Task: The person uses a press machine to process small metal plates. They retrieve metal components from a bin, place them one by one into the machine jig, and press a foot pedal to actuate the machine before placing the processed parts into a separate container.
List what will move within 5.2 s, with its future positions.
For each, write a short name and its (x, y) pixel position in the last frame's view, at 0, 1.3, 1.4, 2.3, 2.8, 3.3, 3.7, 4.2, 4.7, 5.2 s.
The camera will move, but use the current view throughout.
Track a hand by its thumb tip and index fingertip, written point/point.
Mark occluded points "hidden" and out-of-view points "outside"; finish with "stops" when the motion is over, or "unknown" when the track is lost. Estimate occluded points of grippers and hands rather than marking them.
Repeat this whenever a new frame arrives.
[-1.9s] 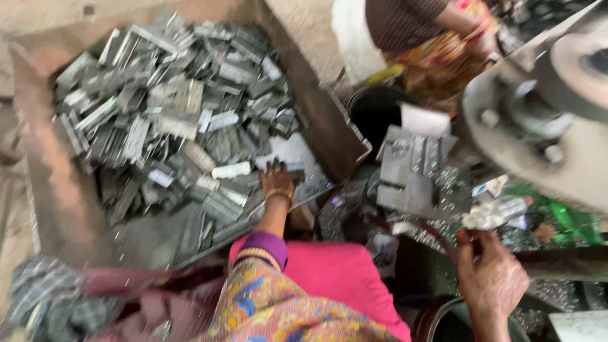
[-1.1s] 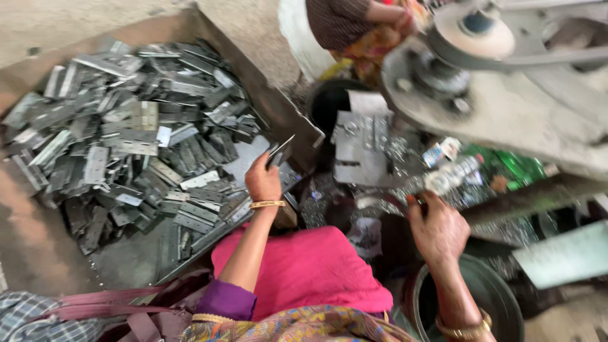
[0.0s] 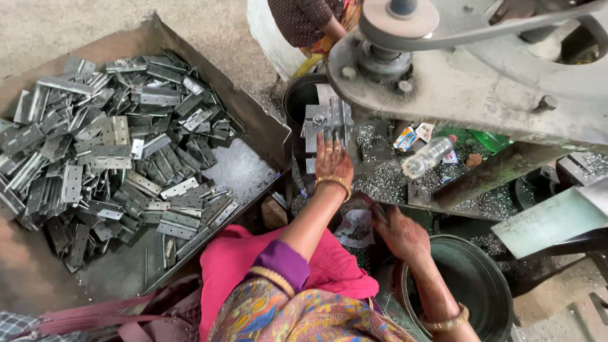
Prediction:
curved dark red machine lever: (373, 207) (372, 208) (372, 210) (376, 217) (378, 217) (373, 218) (375, 195) (377, 197) (373, 205) (371, 197)
small stack of steel hinge plates: (333, 123) (331, 121) (332, 123) (333, 119) (334, 113) (330, 113) (347, 157) (345, 143) (339, 134) (337, 139)
left hand: (346, 153)/(339, 146) (342, 149)/(337, 137) (342, 149)/(338, 137) (343, 144)/(340, 132) (345, 139)/(340, 127) (346, 140)/(342, 129) (350, 186)/(350, 168) (353, 163)/(349, 157) (347, 154)/(340, 149) (351, 163)/(344, 145)
right hand: (379, 228)/(393, 222) (373, 221)/(388, 213) (373, 221)/(386, 214) (376, 237)/(389, 229) (378, 233)/(390, 230) (375, 239)/(386, 232) (383, 195)/(393, 186) (387, 195)/(396, 189) (378, 220)/(396, 204) (370, 213)/(385, 209)

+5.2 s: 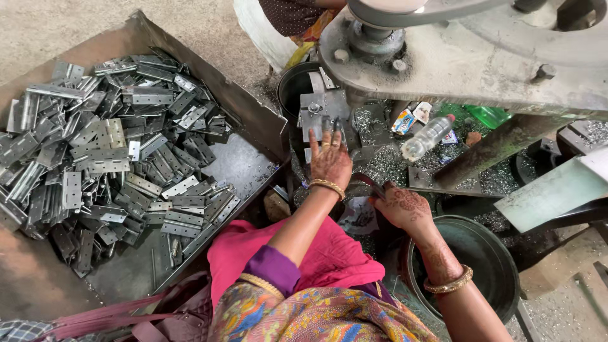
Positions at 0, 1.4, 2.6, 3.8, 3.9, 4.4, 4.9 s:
curved dark red machine lever: (371, 185) (374, 193) (372, 209) (376, 190) (379, 189) (378, 190) (373, 178)
small stack of steel hinge plates: (333, 128) (330, 126) (320, 106) (357, 117) (357, 117) (357, 117) hidden
small stack of steel hinge plates: hidden hidden hidden (222, 200) (224, 200) (226, 200) (341, 117)
left hand: (349, 152)/(342, 134) (339, 148)/(334, 138) (335, 139)/(334, 125) (230, 209)/(230, 199) (235, 209)/(232, 201) (228, 206)/(230, 204) (343, 144)/(347, 129)
right hand: (371, 200)/(387, 196) (380, 210)/(392, 204) (375, 226)/(388, 224) (400, 193)/(413, 186) (400, 190)/(412, 183) (397, 195)/(404, 188) (382, 179)/(391, 173)

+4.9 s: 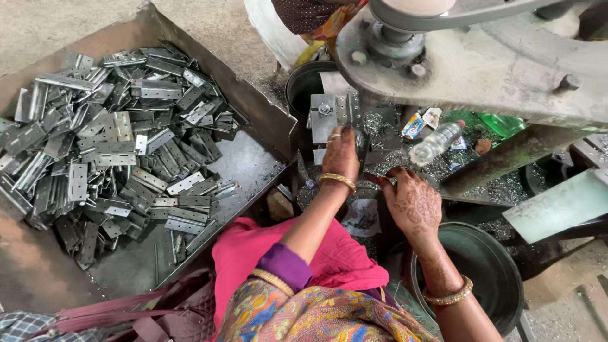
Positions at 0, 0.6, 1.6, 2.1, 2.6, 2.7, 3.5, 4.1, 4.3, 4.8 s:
curved dark red machine lever: (374, 180) (373, 182) (378, 202) (380, 198) (375, 189) (380, 189) (378, 194) (381, 214) (380, 211) (380, 207)
small stack of steel hinge plates: (345, 119) (339, 128) (334, 123) (332, 112) (345, 139) (356, 162) (341, 136) (336, 129) (333, 133) (336, 123)
left hand: (346, 145)/(351, 131) (352, 159)/(345, 150) (344, 143)/(338, 137) (345, 134)/(341, 126) (353, 168)/(347, 154) (357, 171)/(357, 164) (350, 158)/(345, 152) (346, 152)/(341, 141) (345, 153)/(342, 143) (341, 144)/(339, 138)
right hand: (383, 180)/(393, 175) (381, 191)/(391, 176) (384, 222)/(396, 216) (386, 215)/(399, 206) (388, 196)/(397, 184) (385, 193)/(394, 182) (378, 209)/(389, 194) (380, 228)/(394, 225) (379, 225)/(394, 220) (381, 221)/(395, 214)

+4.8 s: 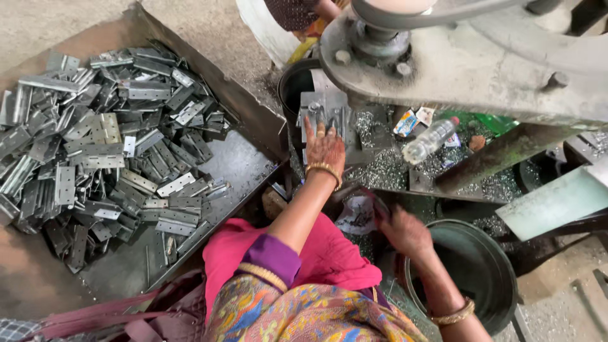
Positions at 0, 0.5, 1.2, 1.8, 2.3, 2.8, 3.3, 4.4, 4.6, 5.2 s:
curved dark red machine lever: (377, 203) (377, 196) (377, 184) (376, 185) (375, 196) (374, 193) (371, 193) (371, 190) (372, 189) (383, 208)
small stack of steel hinge plates: (332, 119) (333, 108) (349, 144) (341, 143) (338, 123) hidden hidden hidden hidden hidden
small stack of steel hinge plates: hidden hidden hidden hidden hidden (174, 233) (170, 239) (336, 146) (339, 137) (339, 124)
left hand: (337, 139)/(335, 134) (341, 132)/(338, 125) (353, 169)/(353, 156) (345, 160)/(341, 154) (353, 150)/(351, 139) (200, 219)/(198, 222) (192, 235)/(175, 230) (348, 159)/(340, 143) (351, 158)/(345, 152) (351, 143)/(343, 128)
right hand: (377, 217)/(392, 210) (379, 214)/(394, 206) (387, 188)/(397, 173) (390, 184)/(396, 178) (395, 191)/(401, 183) (402, 200)/(408, 193) (391, 195)/(401, 188) (382, 193)/(391, 186) (381, 197)/(393, 187) (386, 226)/(399, 220)

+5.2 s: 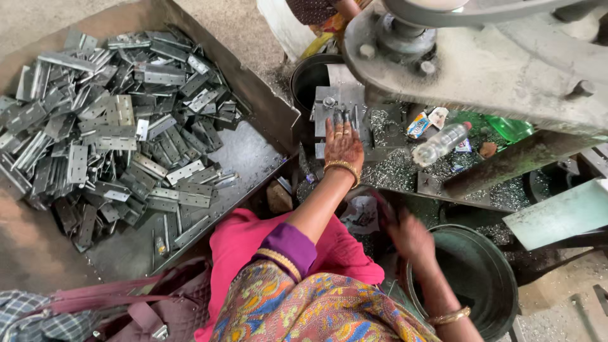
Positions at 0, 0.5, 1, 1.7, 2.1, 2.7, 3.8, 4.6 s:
curved dark red machine lever: (383, 204) (380, 214) (379, 217) (377, 189) (374, 183) (382, 211) (380, 210) (369, 187)
small stack of steel hinge plates: (346, 117) (341, 108) (341, 105) (354, 127) (347, 130) (346, 121) (339, 109) (356, 115)
left hand: (357, 137)/(349, 122) (351, 128)/(344, 114) (351, 129)/(347, 116) (368, 142)/(365, 136) (356, 152)/(352, 141) (356, 142)/(351, 128) (353, 136)/(350, 121) (218, 202)/(216, 196)
right hand: (385, 222)/(398, 216) (380, 229)/(393, 224) (379, 234)/(391, 229) (387, 181)/(393, 176) (382, 193)/(395, 182) (384, 225)/(400, 219) (384, 234)/(398, 231) (390, 193)/(400, 186)

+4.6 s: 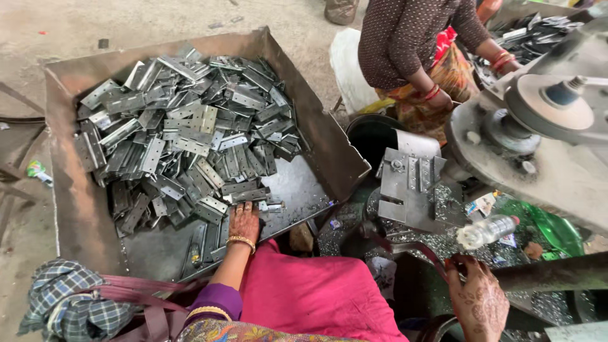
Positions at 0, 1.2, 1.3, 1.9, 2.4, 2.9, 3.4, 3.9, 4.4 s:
curved dark red machine lever: (424, 251) (434, 264) (432, 260) (431, 257) (422, 260) (423, 261) (423, 276) (444, 259) (441, 263)
small stack of steel hinge plates: (248, 199) (282, 210) (329, 200) (409, 181) (408, 172) (408, 167) (409, 161) (418, 214) (415, 196)
left hand: (255, 216)/(254, 209) (280, 213)/(273, 200) (317, 209)/(316, 193) (416, 215)/(408, 203) (412, 200)/(406, 187) (412, 191)/(404, 177) (415, 188)/(409, 175) (414, 236)/(416, 227) (422, 213)/(417, 208)
right hand: (447, 265)/(456, 259) (457, 271)/(464, 271) (456, 270)/(465, 272) (436, 271)/(449, 265) (424, 287)/(439, 287) (425, 286)/(438, 282) (423, 292)/(436, 286) (459, 268)/(469, 261) (457, 269)/(464, 262)

